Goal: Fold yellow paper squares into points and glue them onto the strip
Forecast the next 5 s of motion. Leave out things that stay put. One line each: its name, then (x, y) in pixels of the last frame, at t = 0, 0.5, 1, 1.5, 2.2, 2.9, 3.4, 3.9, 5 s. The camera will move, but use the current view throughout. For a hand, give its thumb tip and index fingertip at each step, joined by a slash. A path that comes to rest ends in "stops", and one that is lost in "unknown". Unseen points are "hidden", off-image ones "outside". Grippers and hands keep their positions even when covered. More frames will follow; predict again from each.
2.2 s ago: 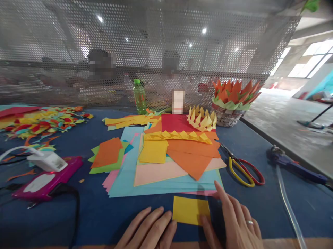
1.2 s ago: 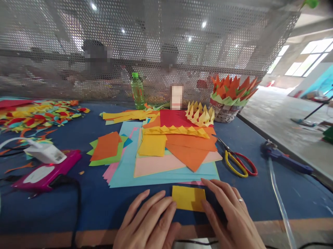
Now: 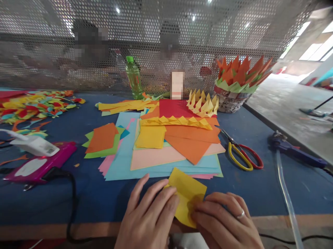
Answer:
yellow paper square: (185, 196) (182, 191) (184, 190) (184, 190) (185, 190) (183, 190) (182, 191) (181, 191) (199, 201)
left hand: (165, 210)/(180, 201) (187, 211)/(182, 206) (175, 205)/(178, 210) (173, 204)/(176, 215) (174, 202)/(177, 213) (165, 207)/(176, 183) (165, 211)/(180, 189) (190, 233)/(190, 211) (200, 248)/(191, 211)
right hand: (203, 212)/(195, 216) (198, 213)/(195, 207) (205, 214)/(197, 209) (205, 213)/(199, 207) (197, 219)/(190, 208) (199, 215)/(190, 207) (201, 214)/(191, 208) (202, 214)/(194, 209) unknown

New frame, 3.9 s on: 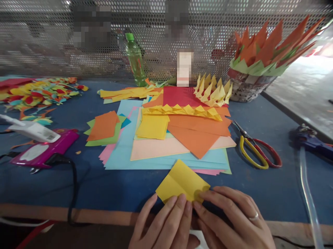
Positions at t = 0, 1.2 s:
yellow paper square: (182, 185) (202, 198)
left hand: (189, 229)/(191, 206) (199, 247)/(192, 208)

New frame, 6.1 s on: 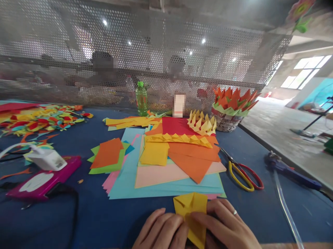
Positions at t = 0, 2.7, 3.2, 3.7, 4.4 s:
right hand: (205, 223)/(193, 214) (196, 218)/(202, 223) (201, 216)/(201, 208) (213, 211)/(205, 200) (215, 213)/(201, 209)

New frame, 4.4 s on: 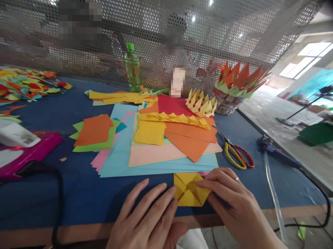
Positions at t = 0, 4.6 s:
yellow paper square: (190, 190) (189, 197)
left hand: (177, 220)/(180, 204) (187, 232)/(191, 218)
right hand: (210, 189)/(198, 186) (204, 199)/(200, 192)

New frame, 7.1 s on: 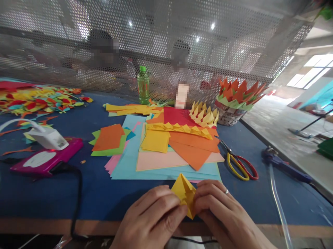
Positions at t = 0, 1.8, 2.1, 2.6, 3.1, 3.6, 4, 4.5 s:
yellow paper square: (185, 196) (190, 192) (187, 189) stops
right hand: (200, 210)/(197, 216) (199, 213)/(194, 218) (196, 205)/(193, 208) (196, 196)/(192, 201) (199, 198)/(192, 202) (199, 198)/(191, 202) (201, 198)/(192, 201) (208, 198)/(195, 198)

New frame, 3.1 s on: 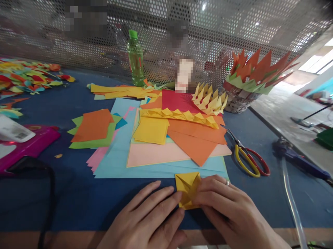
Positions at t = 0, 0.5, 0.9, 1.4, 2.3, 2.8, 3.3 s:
left hand: (177, 227)/(184, 212) (182, 227)/(187, 210) (181, 224)/(191, 205) (179, 219)/(189, 210) (176, 219)/(186, 210) (177, 224)/(189, 208) (195, 245)/(189, 210)
right hand: (203, 201)/(194, 207) (204, 205)/(193, 208) (207, 205)/(195, 207) (215, 204)/(198, 202) (209, 204)/(198, 203) (216, 210)/(197, 207) (217, 190)/(191, 186)

